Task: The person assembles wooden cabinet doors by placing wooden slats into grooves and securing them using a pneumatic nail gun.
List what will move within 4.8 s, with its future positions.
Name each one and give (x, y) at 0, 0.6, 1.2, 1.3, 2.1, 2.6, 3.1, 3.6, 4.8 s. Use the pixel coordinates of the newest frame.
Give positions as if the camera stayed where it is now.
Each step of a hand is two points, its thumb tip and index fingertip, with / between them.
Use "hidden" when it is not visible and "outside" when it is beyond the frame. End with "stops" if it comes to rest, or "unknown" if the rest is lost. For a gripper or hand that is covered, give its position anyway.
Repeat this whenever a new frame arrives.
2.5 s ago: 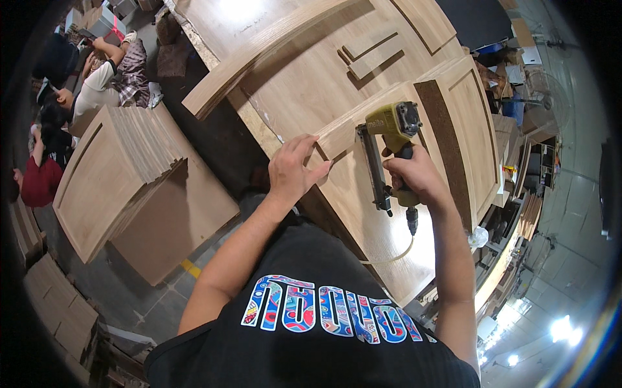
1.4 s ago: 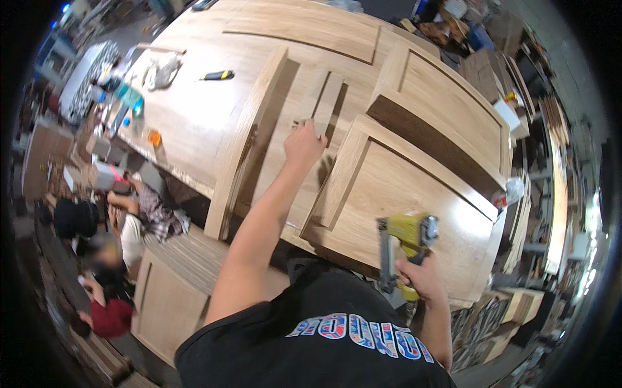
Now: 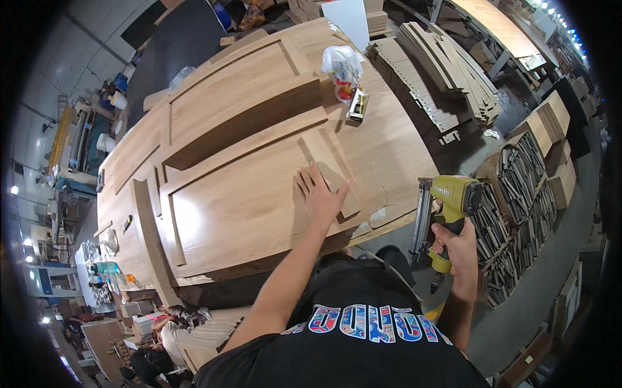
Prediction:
yellow pneumatic nail gun: (449, 209) (435, 149) (430, 143) (429, 143) (427, 147) (426, 149) (421, 147) (347, 109) (346, 125)
short wooden slat: (328, 173) (336, 163) (338, 162) (339, 161) (338, 160) (338, 161) (338, 161) (335, 157) (328, 156)
left hand: (346, 183)/(308, 165) (340, 169)/(318, 150) (340, 169)/(320, 150) (340, 169)/(320, 150) (340, 169)/(322, 150) (341, 169)/(323, 149) (341, 168)/(323, 148) (350, 164)/(329, 144) (352, 159)/(306, 149)
right hand: (432, 225)/(441, 213) (431, 165)/(431, 159) (427, 160)/(425, 150) (426, 161)/(424, 152) (424, 163)/(423, 156) (424, 164)/(423, 159) (419, 162)/(418, 157) (350, 122)/(352, 122) (356, 139)/(357, 138)

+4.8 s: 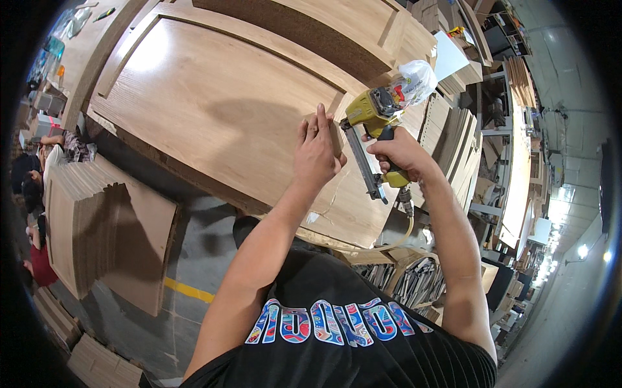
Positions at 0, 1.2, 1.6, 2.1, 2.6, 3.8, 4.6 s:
yellow pneumatic nail gun: (375, 129) (364, 156) (350, 188) (354, 191) (347, 208) (290, 291) (283, 317)
short wooden slat: (332, 135) (324, 146) (326, 140) (330, 140) (329, 146) stops
long wooden slat: (101, 50) (101, 50) (101, 50) (101, 50) (101, 50) (206, 38) (223, 146)
left hand: (341, 154)/(319, 105) (317, 198)/(300, 181) (319, 198)/(302, 181) (325, 199)/(307, 179) (174, 121)/(157, 104) (82, 99)/(77, 80) (121, 119)/(131, 93)
right hand: (369, 148)/(369, 147) (360, 182)/(357, 171) (349, 213)/(349, 203) (353, 213)/(354, 204) (332, 223)/(341, 217) (272, 282)/(278, 287) (269, 307)/(273, 309)

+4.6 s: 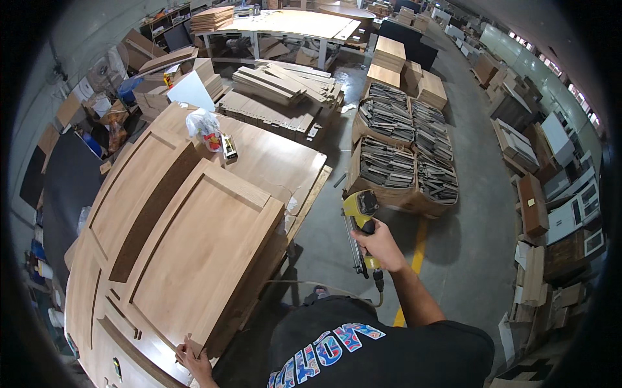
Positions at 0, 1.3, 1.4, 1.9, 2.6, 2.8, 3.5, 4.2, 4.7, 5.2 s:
yellow pneumatic nail gun: (361, 221) (284, 189) (283, 189) (284, 192) (299, 176) (301, 180) (294, 190) (283, 208) (261, 237) (243, 264)
long wooden slat: (238, 272) (231, 253) (232, 253) (232, 253) (222, 257) (220, 259) (210, 270) (207, 280) (210, 298) (192, 310)
left hand: (205, 353)/(185, 339) (264, 246)/(249, 231) (264, 246)/(249, 231) (264, 248)/(250, 233) (267, 242)/(252, 230) (268, 241)/(252, 229) (268, 237)/(254, 227) (274, 238)/(250, 220) (224, 322)/(206, 308) (224, 316)/(208, 304)
right hand: (350, 233)/(355, 230) (288, 200)/(286, 195) (287, 201)/(285, 197) (286, 204)/(285, 201) (301, 190)/(301, 189) (307, 191)/(301, 191) (302, 201)/(297, 201) (291, 217)/(291, 217) (271, 248)/(266, 247) (254, 276)/(249, 273)

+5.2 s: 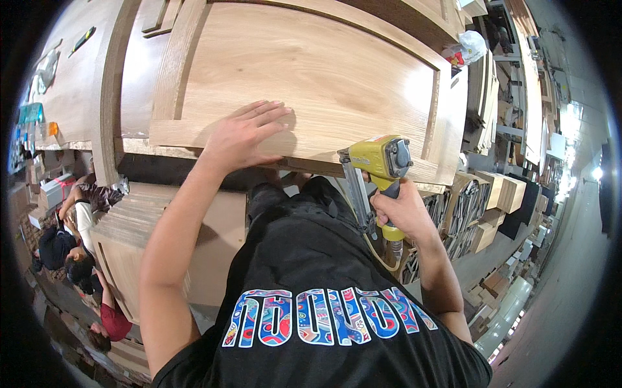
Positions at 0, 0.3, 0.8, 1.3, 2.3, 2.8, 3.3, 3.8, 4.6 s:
yellow pneumatic nail gun: (379, 175) (375, 174) (352, 168) (329, 166) (283, 153) (250, 141) (214, 129) (188, 122) (296, 163)
long wooden slat: (303, 145) (304, 146) (295, 144) (274, 141) (262, 142) (267, 146) (244, 144) (248, 141) (262, 145)
left hand: (276, 154)/(284, 126) (277, 153)/(284, 126) (281, 158)/(289, 124) (195, 147)/(204, 105) (198, 147)/(205, 104) (199, 144)/(205, 97) (180, 144)/(166, 121) (181, 140)/(173, 130) (117, 85)/(105, 82)
right hand: (374, 198)/(365, 181) (370, 196)/(360, 181) (351, 194)/(343, 184) (324, 192)/(315, 176) (281, 184)/(281, 175) (245, 171)/(252, 165) (213, 156)/(221, 145) (190, 151)/(198, 141) (281, 183)/(297, 166)

